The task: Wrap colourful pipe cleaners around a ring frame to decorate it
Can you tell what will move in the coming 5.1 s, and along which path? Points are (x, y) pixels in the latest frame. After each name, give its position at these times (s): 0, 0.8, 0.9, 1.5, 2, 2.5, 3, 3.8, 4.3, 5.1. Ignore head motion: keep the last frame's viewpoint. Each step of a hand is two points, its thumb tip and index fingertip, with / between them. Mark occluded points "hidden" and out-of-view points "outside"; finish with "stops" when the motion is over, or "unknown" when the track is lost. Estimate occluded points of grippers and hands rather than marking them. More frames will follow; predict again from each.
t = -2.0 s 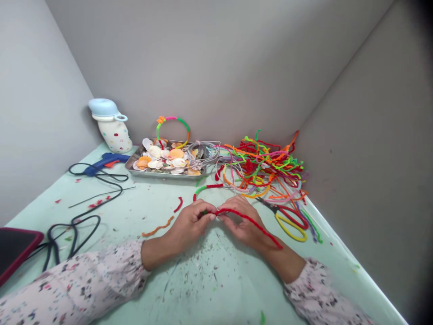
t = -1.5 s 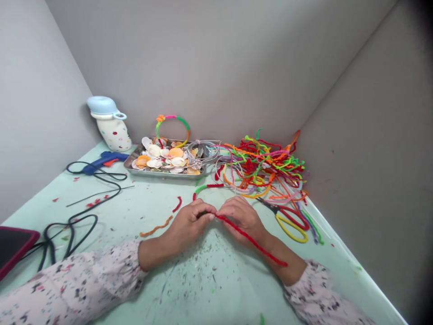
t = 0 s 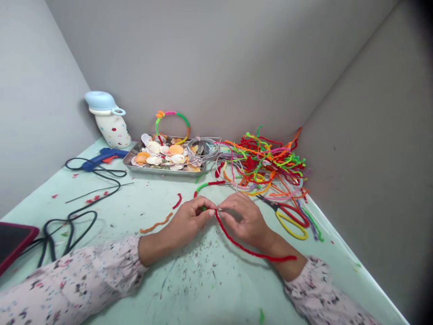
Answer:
long red pipe cleaner: (245, 250) (243, 251) (243, 251) (243, 251) (247, 245) (246, 244) (244, 245) (218, 212) (221, 212) (225, 191)
left hand: (216, 210)/(217, 213) (214, 211)/(215, 215) (214, 211)/(215, 216) (214, 211)/(215, 214) (213, 212)/(214, 216) (214, 212)/(214, 215) (212, 208)/(216, 207) (215, 212)/(215, 216) (218, 213)/(216, 217) (219, 216)/(217, 225)

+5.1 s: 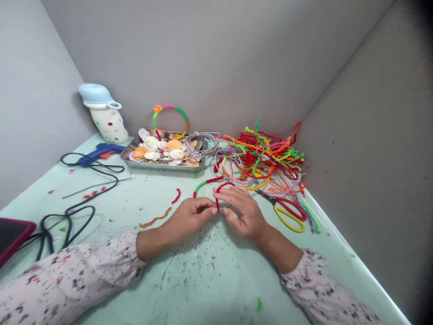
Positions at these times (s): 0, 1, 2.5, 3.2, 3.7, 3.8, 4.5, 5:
long red pipe cleaner: (223, 185) (252, 187) (258, 204) (255, 220) (239, 236) (239, 239) (228, 248) (225, 247)
left hand: (218, 210)/(216, 219) (218, 217)/(220, 223) (215, 209)/(220, 214) (212, 206)/(216, 209) (212, 206)/(216, 210) (212, 205)/(216, 210) (211, 201)/(212, 206) (213, 199)/(208, 209)
right hand: (225, 210)/(213, 197) (228, 202)/(231, 202) (222, 203)/(221, 207) (218, 209)/(217, 205) (219, 208)/(216, 208) (221, 208)/(216, 208) (223, 207)/(211, 206) (221, 203)/(217, 200)

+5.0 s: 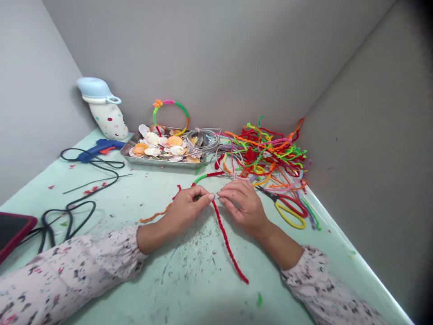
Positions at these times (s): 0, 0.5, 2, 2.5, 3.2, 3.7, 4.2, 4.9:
long red pipe cleaner: (226, 242) (227, 247) (230, 246) (228, 244) (218, 200) (219, 201) (223, 184) (222, 184)
left hand: (214, 195)/(209, 205) (215, 196)/(212, 204) (213, 198)/(215, 198) (214, 199)/(214, 202) (215, 200)/(214, 203) (214, 202)/(212, 205) (214, 201)/(214, 204) (216, 204)/(219, 208)

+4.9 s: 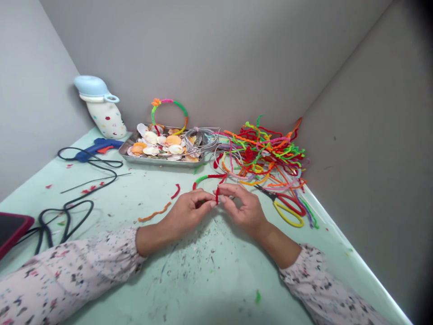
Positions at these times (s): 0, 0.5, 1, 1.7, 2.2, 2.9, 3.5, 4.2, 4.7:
long red pipe cleaner: (221, 183) (228, 181) (231, 176) (232, 179) (236, 170) (253, 217) (242, 250) (218, 255) (216, 247)
left hand: (215, 203)/(218, 207) (215, 206)/(220, 210) (213, 204)/(219, 209) (213, 203)/(218, 207) (214, 203)/(218, 206) (211, 200)/(216, 203) (211, 199)/(215, 202) (214, 196)/(209, 204) (213, 195)/(211, 201)
right hand: (223, 199)/(219, 188) (225, 198)/(225, 195) (225, 198)/(230, 196) (220, 200)/(221, 203) (221, 199)/(224, 202) (221, 206)/(217, 203) (221, 206)/(215, 206) (222, 202)/(218, 198) (222, 200)/(219, 197)

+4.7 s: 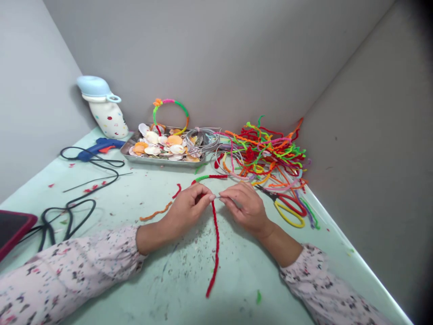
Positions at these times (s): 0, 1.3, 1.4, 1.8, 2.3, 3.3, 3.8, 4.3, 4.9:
long red pipe cleaner: (217, 247) (263, 198) (262, 188) (260, 184) (254, 182) (234, 174) (219, 174) (207, 172) (202, 170)
ring frame partly wrapped in red and green: (209, 177) (203, 170) (203, 170) (205, 166) (214, 170) (200, 166) (188, 167) (195, 168) (202, 173)

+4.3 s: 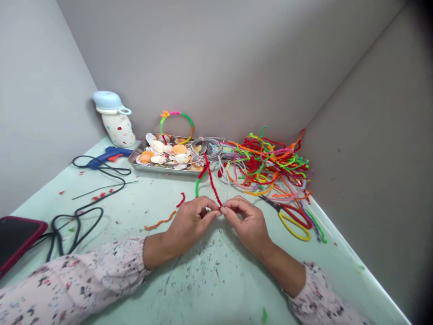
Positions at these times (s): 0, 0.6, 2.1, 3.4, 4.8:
long red pipe cleaner: (212, 182) (206, 180) (201, 179) (215, 196) (258, 223)
ring frame partly wrapped in red and green: (200, 179) (206, 183) (210, 185) (201, 183) (208, 186)
left hand: (218, 211)/(218, 213) (220, 213)/(219, 216) (218, 210)/(214, 210) (215, 213)/(223, 212) (215, 209)/(225, 205)
right hand: (224, 208)/(223, 213) (224, 211)/(225, 214) (224, 207)/(224, 208) (220, 212)/(220, 209) (224, 211)/(219, 202)

